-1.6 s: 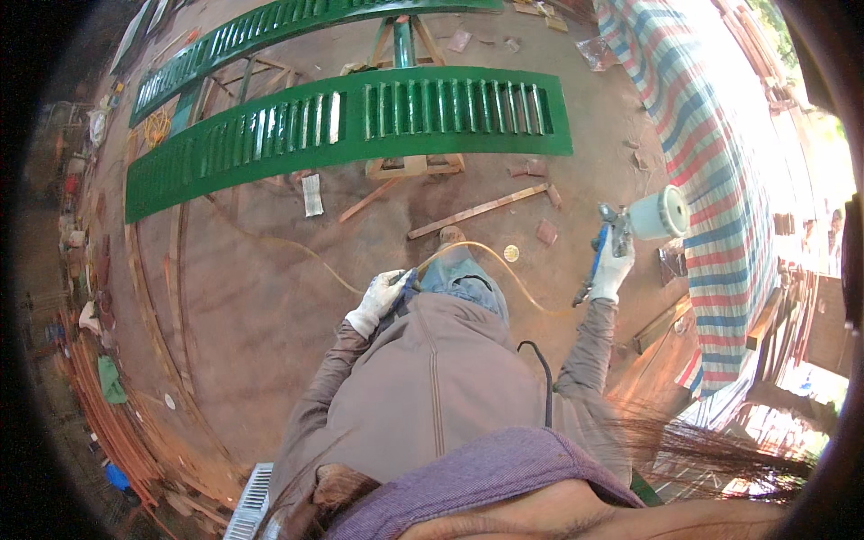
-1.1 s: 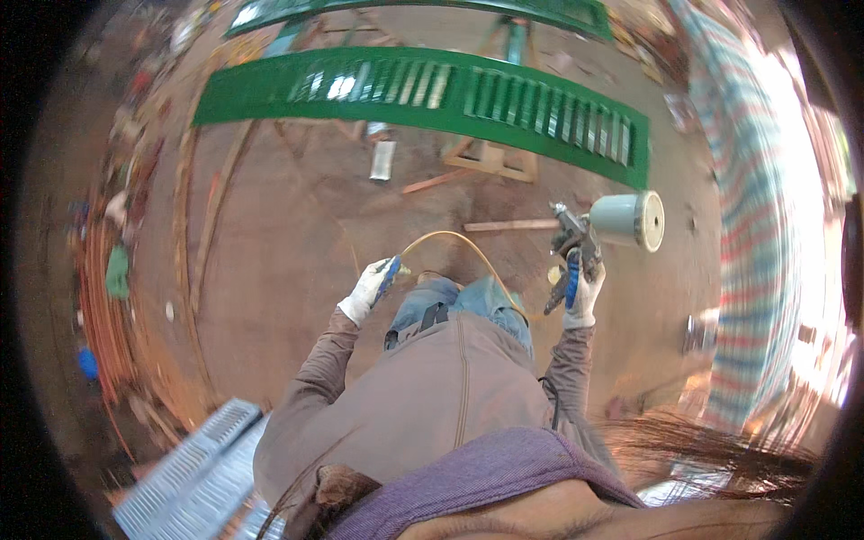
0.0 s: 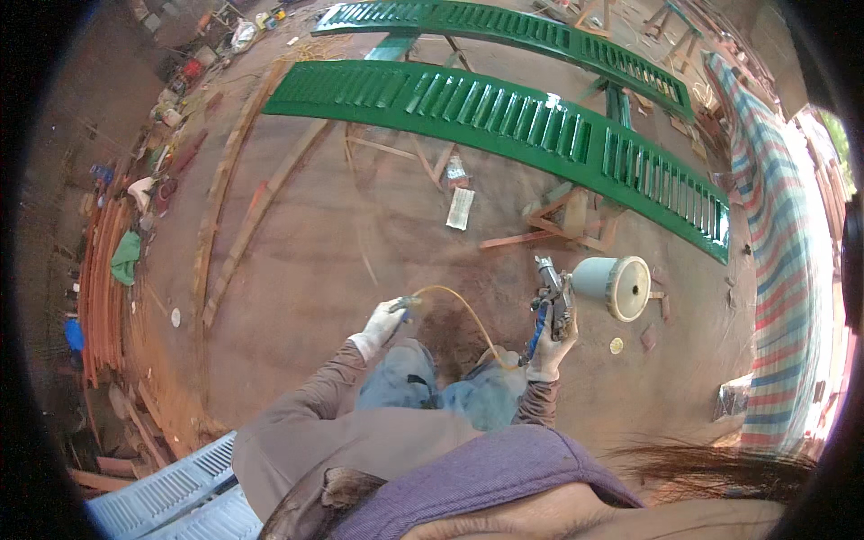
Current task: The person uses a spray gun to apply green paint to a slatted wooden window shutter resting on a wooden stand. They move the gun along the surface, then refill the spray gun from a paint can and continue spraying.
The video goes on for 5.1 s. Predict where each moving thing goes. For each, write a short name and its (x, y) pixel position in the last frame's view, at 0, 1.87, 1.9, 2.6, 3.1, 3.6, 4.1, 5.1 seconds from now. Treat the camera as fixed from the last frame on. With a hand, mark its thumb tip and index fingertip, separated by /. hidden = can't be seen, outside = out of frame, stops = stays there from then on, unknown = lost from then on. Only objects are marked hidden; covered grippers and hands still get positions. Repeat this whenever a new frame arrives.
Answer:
metal spray gun with pale cup: (567, 286) (578, 306) (584, 306) (662, 348) (689, 365) (681, 345) (687, 356) (445, 270)
round spray cup lid: (630, 289) (622, 337) (626, 338) (677, 383) (699, 400) (708, 372) (703, 388) (431, 251)
thin yellow air hose: (439, 288) (502, 278) (504, 277) (560, 287) (580, 299) (579, 307) (580, 304) (405, 258)
left hand: (408, 312)/(420, 303) (456, 289)/(460, 281) (456, 288)/(461, 281) (491, 295)/(498, 290) (507, 300)/(515, 297) (509, 303)/(516, 300) (516, 310)/(523, 305) (453, 281)/(456, 269)
right hand: (546, 307)/(561, 286) (558, 311)/(572, 305) (564, 312)/(578, 306) (650, 341)/(656, 339) (684, 354)/(689, 353) (672, 345)/(676, 339) (679, 349)/(682, 344) (455, 291)/(446, 276)

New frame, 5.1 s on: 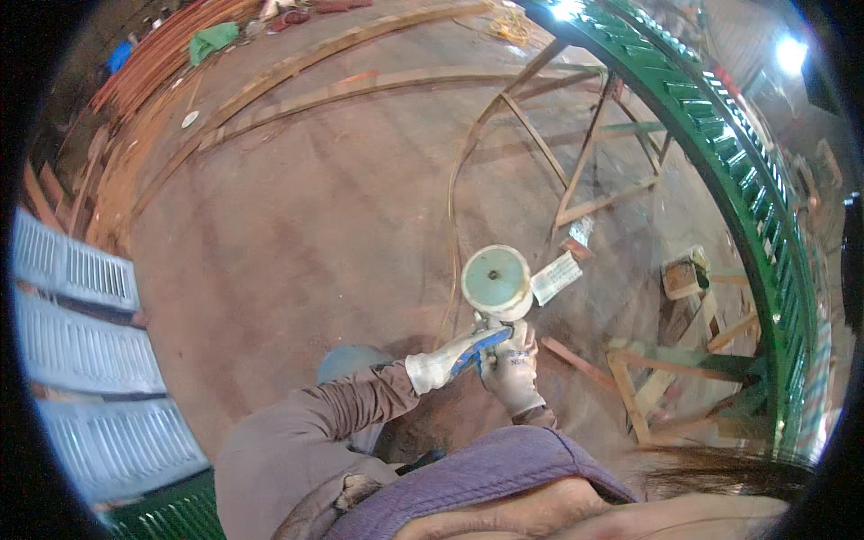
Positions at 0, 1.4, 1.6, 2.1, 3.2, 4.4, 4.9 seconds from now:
metal spray gun with pale cup: (491, 317) (464, 276) (457, 278) (456, 276) (437, 271) (439, 286) (453, 300)
round spray cup lid: (495, 277) (485, 275) (479, 271) (485, 259) (471, 250) (452, 293) (463, 300)
thin yellow air hose: (452, 256) (404, 250) (407, 242) (410, 250) (420, 239) hidden hidden
left hand: (496, 343)/(508, 327) (456, 294)/(463, 284) (451, 295)/(458, 287) (455, 295)/(454, 288) (435, 284)/(436, 275) unknown
right hand: (480, 355)/(486, 326) (463, 285)/(503, 259) (458, 285)/(493, 253) (466, 264)/(492, 246) (456, 249)/(475, 245) (438, 328)/(461, 297) (451, 325)/(475, 307)

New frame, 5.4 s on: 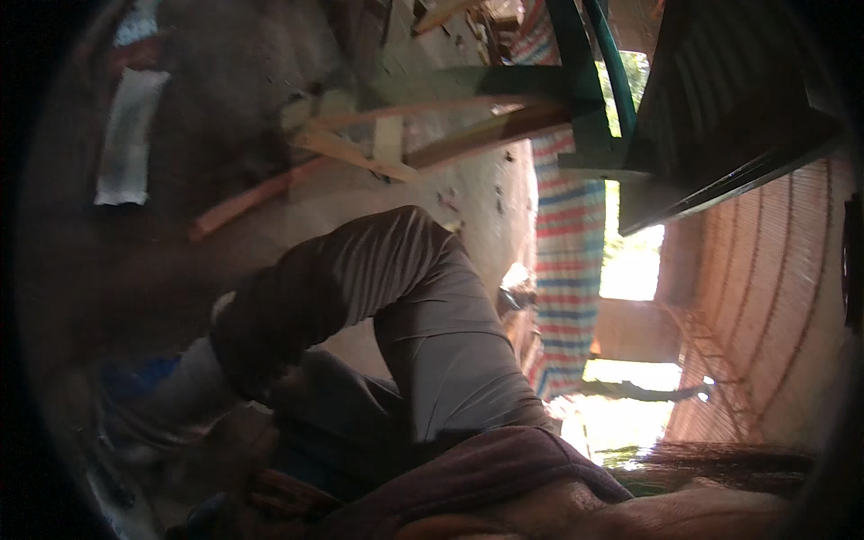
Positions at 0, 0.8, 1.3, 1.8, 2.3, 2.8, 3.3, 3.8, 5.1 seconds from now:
metal spray gun with pale cup: (108, 466) (153, 394) (102, 447) (123, 510) hidden (43, 234) (95, 271) (121, 271) (112, 236)
round spray cup lid: (108, 396) (98, 395) (65, 426) hidden hidden hidden (58, 285) (85, 282) (82, 261)
thin yellow air hose: hidden hidden hidden (122, 444) (101, 425) hidden (80, 436) (76, 425) (94, 422)
cut-open white plastic paint can: outside outside outside outside outside (221, 31) (101, 120) (147, 88) (108, 101)
left hand: (121, 469)/(106, 466) (131, 432)/(78, 399) unknown
right hand: (169, 455)/(115, 415) (85, 357)/(63, 294) outside outside outside (214, 23)/(224, 24) (126, 56)/(150, 38) (182, 30)/(188, 28) (249, 59)/(268, 10)

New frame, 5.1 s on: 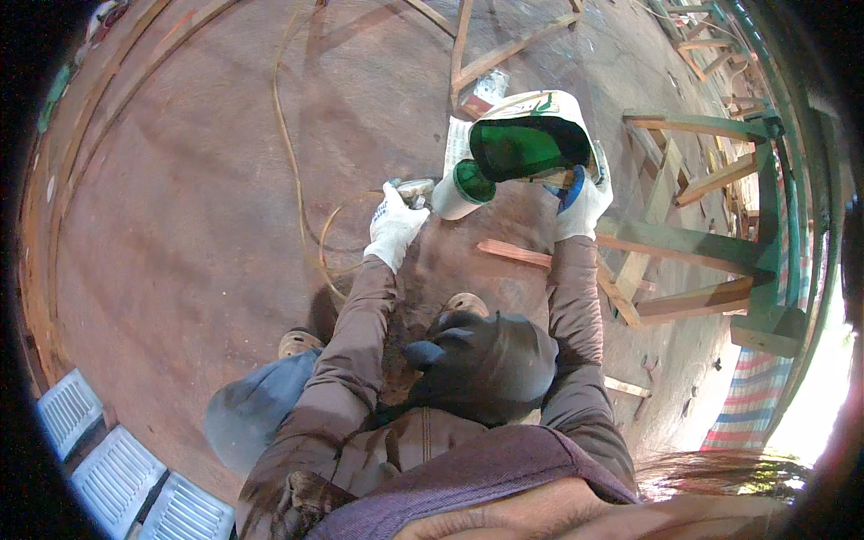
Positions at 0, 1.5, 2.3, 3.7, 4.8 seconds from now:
metal spray gun with pale cup: (443, 197) (453, 194) (484, 174) (483, 197) (403, 179)
round spray cup lid: (413, 189) (425, 188) (453, 165) (450, 164) (450, 173)
thin yellow air hose: (323, 250) (332, 248) (365, 226) (316, 232) (277, 238)
cut-open white plastic paint can: (532, 138) (541, 138) (574, 157) (608, 174) (608, 174)
left hand: (427, 210)/(395, 183) (435, 209)/(405, 182) (463, 187)/(433, 157) (441, 192)/(427, 154) (382, 196)/(381, 159)
right hand: (576, 167)/(591, 144) (586, 177)/(601, 162) (596, 168)/(588, 164) (440, 155)/(425, 142) (425, 215)/(461, 125)

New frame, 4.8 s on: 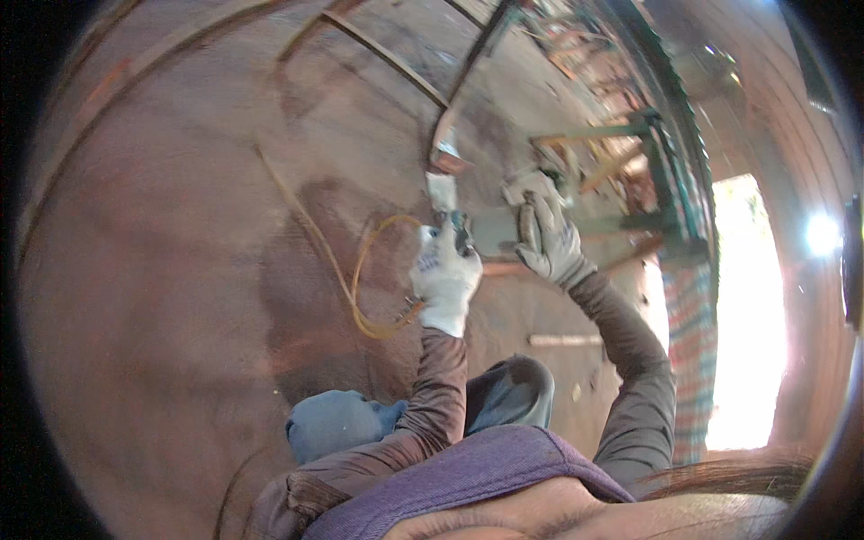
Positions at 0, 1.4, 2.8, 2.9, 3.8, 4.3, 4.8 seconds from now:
metal spray gun with pale cup: (479, 235) (476, 282) (500, 289) (499, 288) (519, 302) (556, 337) (668, 383)
round spray cup lid: (528, 227) (525, 292) (523, 268) (522, 265) (531, 274) (584, 328) (698, 404)
thin yellow air hose: (358, 310) (378, 342) (387, 332) (385, 327) (452, 297) (470, 290) (553, 347)
left hand: (465, 250)/(452, 223) (461, 291)/(456, 270) (493, 291)/(485, 288) (492, 292)/(484, 289) (523, 312)/(502, 311) (554, 338)/(535, 317) (471, 321)/(458, 305)
right hand: (513, 255)/(529, 197) (514, 311)/(513, 277) (505, 335)/(538, 306) (498, 334)/(534, 306) (502, 343)/(513, 321) (531, 351)/(537, 339) (657, 380)/(663, 375)

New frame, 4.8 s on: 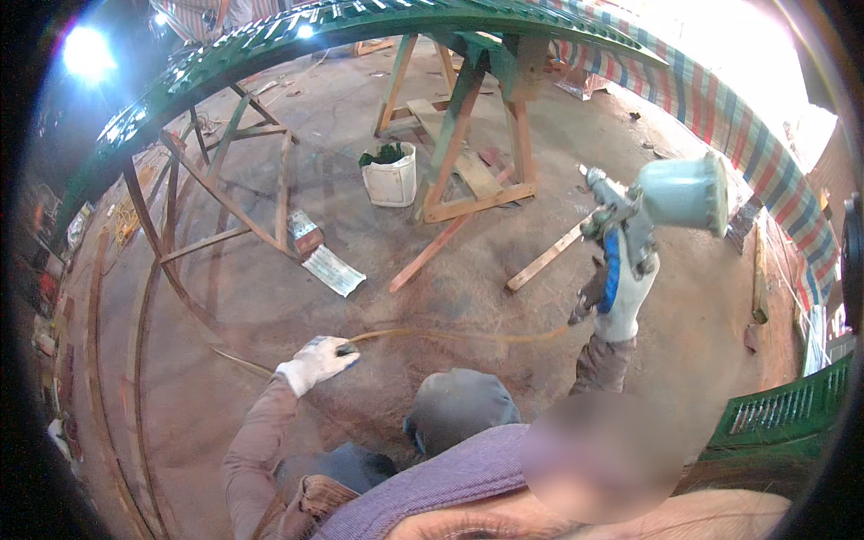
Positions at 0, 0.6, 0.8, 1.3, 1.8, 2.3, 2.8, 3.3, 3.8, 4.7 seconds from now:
metal spray gun with pale cup: (635, 216) (667, 172) (626, 179) (522, 230) (520, 232) (650, 205) (688, 164) (707, 189) (697, 179) (720, 170)
round spray cup lid: (715, 194) (727, 166) (677, 146) (539, 160) (536, 158) (717, 190) (741, 165) (757, 205) (747, 185) (767, 173)
thin yellow air hose: (405, 332) (505, 222) (541, 264) (420, 302) (413, 305) (486, 257) (521, 198) (524, 170) (530, 206) (549, 193)
left hand: (359, 356)/(351, 349) (450, 305)/(442, 277) (516, 235)/(512, 208) (507, 236)/(510, 232) (480, 227)/(508, 231) (515, 308)/(519, 297) (528, 361)/(522, 345) (525, 356)/(514, 344) (523, 358)/(511, 346) (515, 362)/(504, 349)
right hand: (610, 231)/(617, 214) (649, 188)/(650, 173) (615, 209)/(615, 188) (547, 254)/(550, 243) (531, 278)/(533, 243) (638, 236)/(637, 225) (677, 177)/(675, 170) (690, 192)/(691, 187) (685, 188)/(683, 181) (711, 178)/(710, 172)

